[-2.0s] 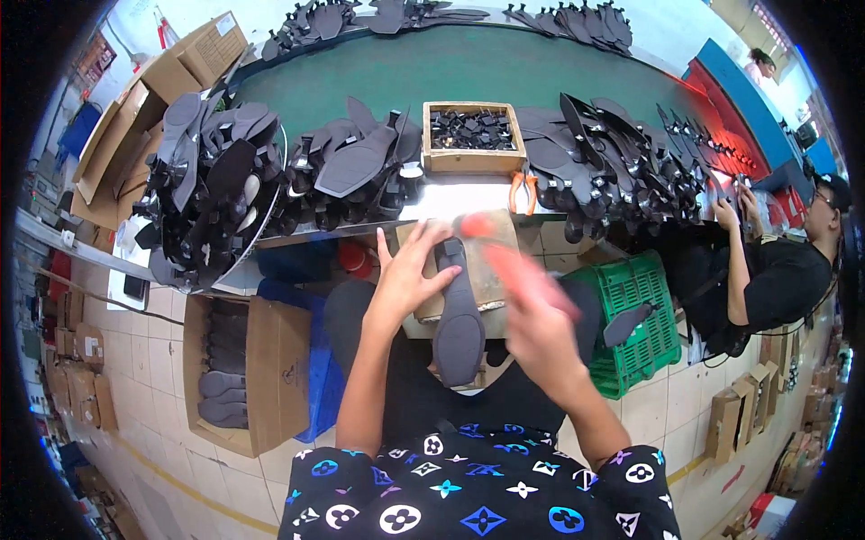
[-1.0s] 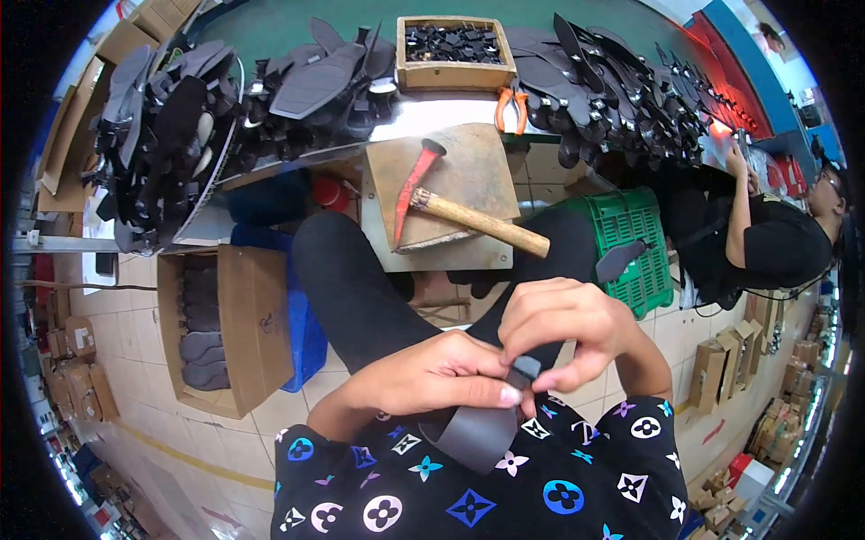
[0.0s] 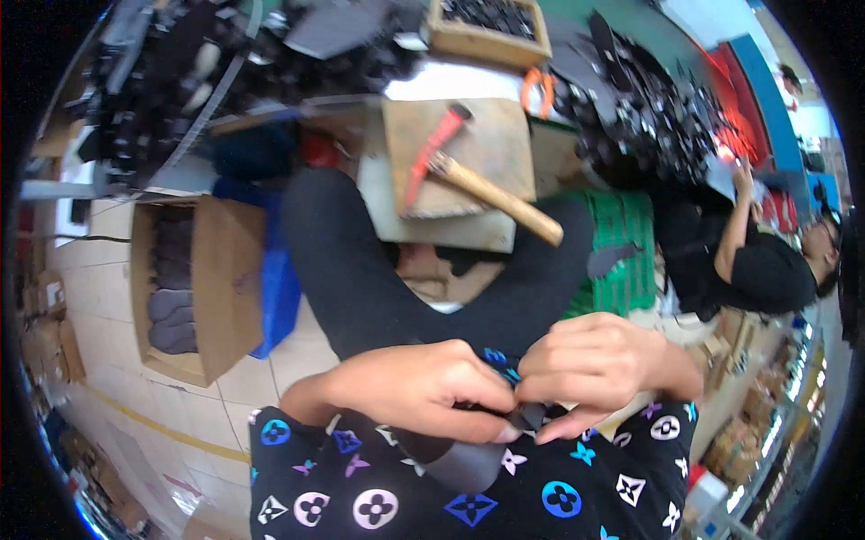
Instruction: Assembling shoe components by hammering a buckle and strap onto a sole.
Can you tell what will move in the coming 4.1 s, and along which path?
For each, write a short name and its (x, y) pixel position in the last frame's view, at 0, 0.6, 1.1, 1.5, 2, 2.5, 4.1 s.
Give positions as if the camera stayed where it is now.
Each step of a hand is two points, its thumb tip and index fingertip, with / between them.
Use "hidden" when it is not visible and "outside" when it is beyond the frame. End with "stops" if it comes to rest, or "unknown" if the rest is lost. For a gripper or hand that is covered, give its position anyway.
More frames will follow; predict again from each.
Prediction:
red-headed hammer with wooden handle: (476, 185) (476, 185) (476, 185) (476, 185) (551, 249) (585, 281) (694, 195)
dark gray heeled shoe sole: (466, 456) (351, 0) (368, 4) stops
dark gray heeled shoe sole: hidden hidden hidden (587, 124) (491, 197) (512, 205) (512, 205)
left hand: (510, 440)/(489, 425) (330, 9)/(301, 3) (363, 44)/(338, 7) (445, 122)/(436, 90) (454, 162)/(421, 107) (457, 5)/(458, 1) (600, 83)/(578, 44)
right hand: (536, 439)/(521, 386) (599, 254)/(588, 246) (632, 72)/(631, 69) (518, 149)/(572, 86) (526, 279)/(531, 279) (561, 281)/(560, 279) (647, 196)/(634, 169)

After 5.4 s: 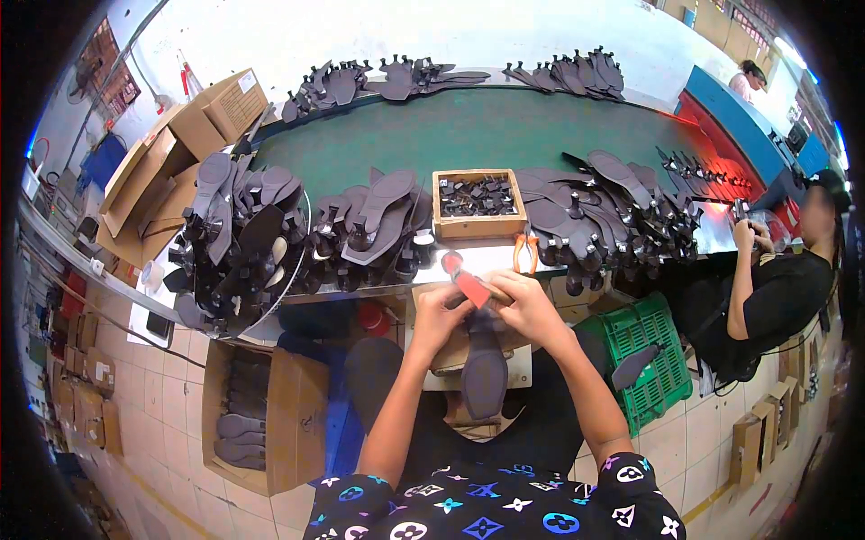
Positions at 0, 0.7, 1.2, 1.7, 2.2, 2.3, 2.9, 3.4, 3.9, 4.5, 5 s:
red-headed hammer with wooden handle: (484, 290) (597, 357) (519, 302) (482, 325) (500, 333) (500, 333) (500, 333) (500, 333) (507, 346) (607, 393) (607, 360)
dark gray heeled shoe sole: (484, 362) (483, 354) (478, 353) (499, 442) (521, 459) (502, 401) (380, 201) hidden hidden (383, 194) (383, 194)
dark gray heeled shoe sole: hidden hidden hidden hidden hidden hidden hidden (579, 191) (432, 277) (496, 362) (496, 362)
small black heel tip: hidden (472, 296) (484, 330) (501, 378) (533, 395) (488, 328) hidden hidden hidden hidden hidden
left hand: (472, 303)/(470, 287) (475, 314)/(464, 281) (464, 317)/(459, 285) (505, 398)/(513, 398) (528, 421)/(529, 432) (486, 345)/(477, 347) (367, 207)/(350, 204) (476, 234)/(451, 168) (424, 283)/(394, 246) (465, 205)/(459, 201) (486, 193)/(485, 195)
right hand: (484, 304)/(481, 284) (540, 362)/(542, 340) (517, 326)/(523, 321) (501, 337)/(495, 313) (527, 398)/(515, 363) (563, 328)/(550, 320) (646, 243)/(648, 239) (585, 182)/(583, 175) (511, 364)/(525, 346) (586, 399)/(573, 398) (582, 366)/(572, 364)

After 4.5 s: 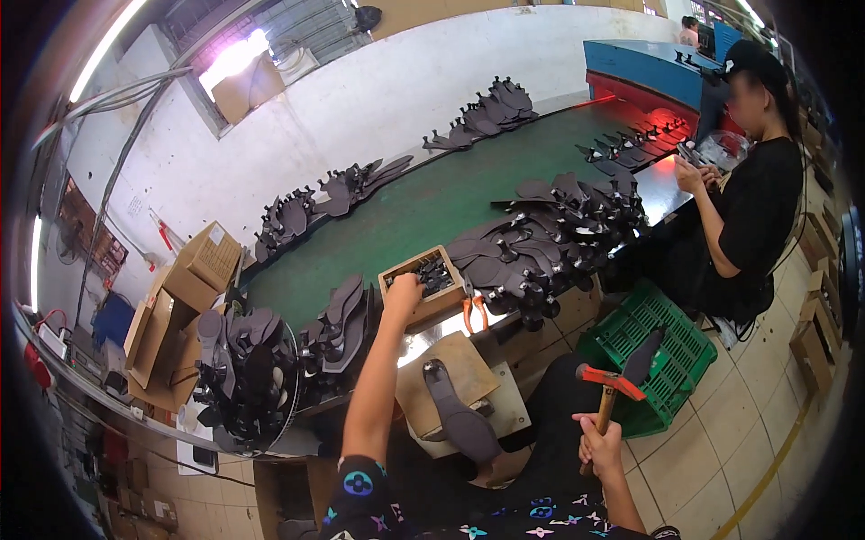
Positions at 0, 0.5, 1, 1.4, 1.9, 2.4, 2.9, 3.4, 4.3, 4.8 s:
red-headed hammer with wooden handle: (605, 405) (584, 378) (502, 348) (506, 349) (461, 328) (436, 363) (462, 372) (556, 386) (444, 396) (444, 396)
dark gray heeled shoe sole: (458, 412) (458, 412) (458, 412) (458, 412) (467, 411) (470, 416) (468, 415) (471, 410) (462, 505) (402, 369)
small black heel tip: hidden (424, 285) (453, 372) (465, 377) (448, 356) (447, 359) (445, 361) (444, 364) (467, 456) (335, 371)
left hand: (423, 287)/(418, 286) (420, 277)/(423, 278) (431, 374)/(443, 367) (455, 385)/(447, 377) (449, 368)/(440, 354) (444, 373)/(436, 364) (443, 374)/(442, 358) (451, 383)/(430, 354) (460, 468)/(471, 485) (328, 367)/(343, 359)
right hand: (585, 418)/(575, 422) (559, 393)/(553, 393) (461, 385)/(460, 363) (466, 383)/(470, 379) (454, 358)/(454, 350) (450, 371)/(445, 359) (473, 398)/(474, 383) (494, 412)/(491, 388) (456, 461)/(443, 457) (505, 381)/(501, 351)

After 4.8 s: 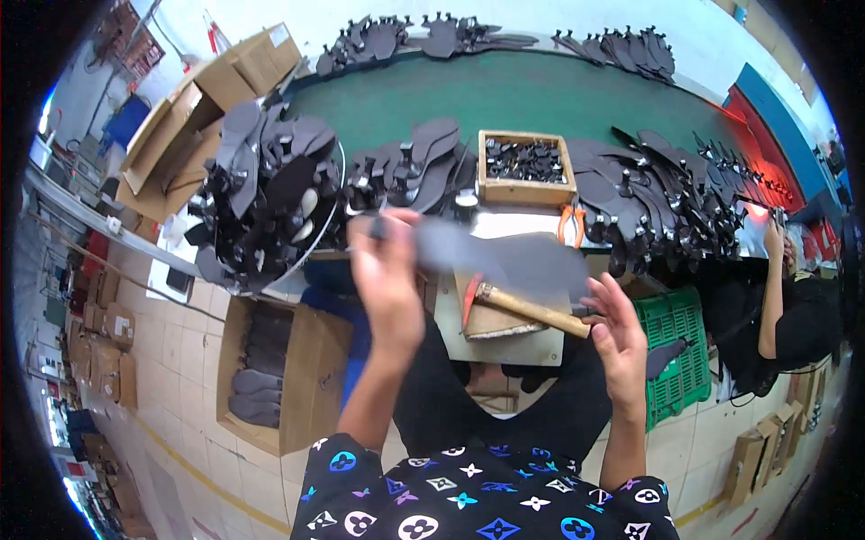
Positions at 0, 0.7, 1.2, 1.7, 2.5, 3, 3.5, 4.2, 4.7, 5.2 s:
red-headed hammer with wooden handle: (516, 305) (516, 305) (516, 305) (516, 305) (516, 305) (516, 305) (496, 303) (671, 370) (652, 321) (595, 260)
dark gray heeled shoe sole: (493, 259) (321, 193) hidden hidden hidden hidden hidden hidden hidden hidden
dark gray heeled shoe sole: hidden hidden (638, 137) (451, 173) (352, 142) (337, 185) (337, 185) hidden hidden hidden
dark gray heeled shoe sole: hidden hidden hidden (470, 198) (605, 273) (592, 280) (399, 231) (501, 318) stops
small black heel tip: hidden hidden hidden hidden hidden hidden hidden hidden (549, 189) (545, 286)
left hand: (392, 222)/(409, 217) (319, 199)/(294, 191) (512, 199)/(499, 137) (437, 189)/(454, 137) (342, 131)/(326, 117) (317, 185)/(325, 176) (417, 270)/(403, 235) (494, 172)/(494, 162) (545, 190)/(548, 147) (530, 297)/(553, 262)
right hand: (598, 322)/(595, 283) (659, 160)/(669, 153) (648, 103)/(649, 112) (552, 193)/(548, 161) (592, 291)/(587, 294) (595, 273)/(574, 280) (499, 322)/(520, 287) (663, 366)/(647, 377) (626, 319)/(618, 308) (551, 292)/(548, 280)

